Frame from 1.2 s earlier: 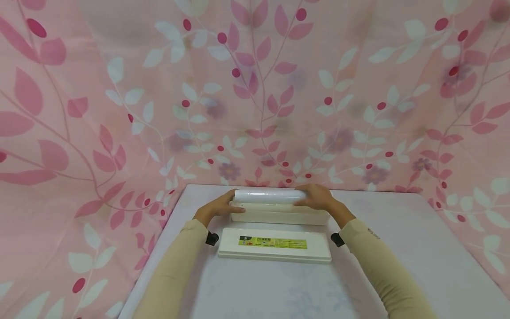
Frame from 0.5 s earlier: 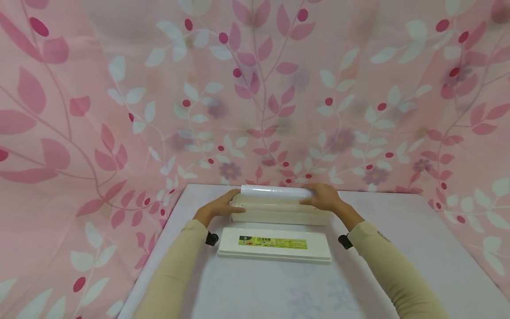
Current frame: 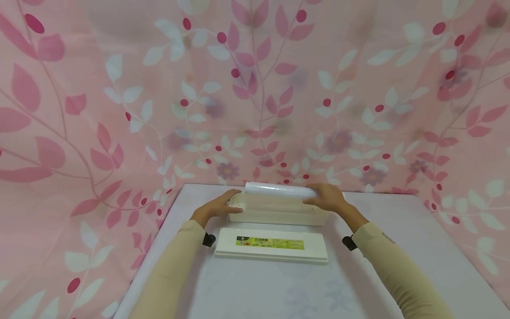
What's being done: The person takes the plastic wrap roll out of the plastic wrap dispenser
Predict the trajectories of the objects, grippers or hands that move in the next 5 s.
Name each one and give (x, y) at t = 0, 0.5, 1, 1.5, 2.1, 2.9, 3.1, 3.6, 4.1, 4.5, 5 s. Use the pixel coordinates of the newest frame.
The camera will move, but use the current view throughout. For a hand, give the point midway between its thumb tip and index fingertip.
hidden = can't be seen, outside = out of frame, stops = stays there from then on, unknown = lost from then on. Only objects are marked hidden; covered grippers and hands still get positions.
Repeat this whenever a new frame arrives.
white plastic wrap roll: (282, 191) (283, 193) (288, 192) (294, 193) (301, 194) (311, 194) (315, 195) (322, 193) (334, 192) (338, 194) (338, 196)
right hand: (303, 196) (305, 199) (308, 198) (316, 200) (323, 200) (335, 202) (338, 202) (344, 202) (353, 204) (357, 208) (357, 210)

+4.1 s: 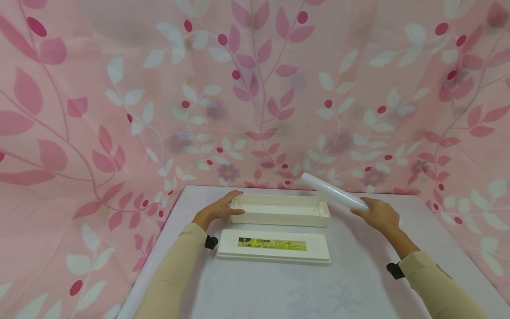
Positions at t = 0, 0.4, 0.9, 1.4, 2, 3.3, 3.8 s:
white plastic wrap roll: (335, 193) (340, 195) (340, 197) (336, 204) (336, 205) (339, 210) (341, 211)
right hand: (355, 205) (359, 209) (358, 211) (357, 218) (356, 222) (359, 226) (361, 228)

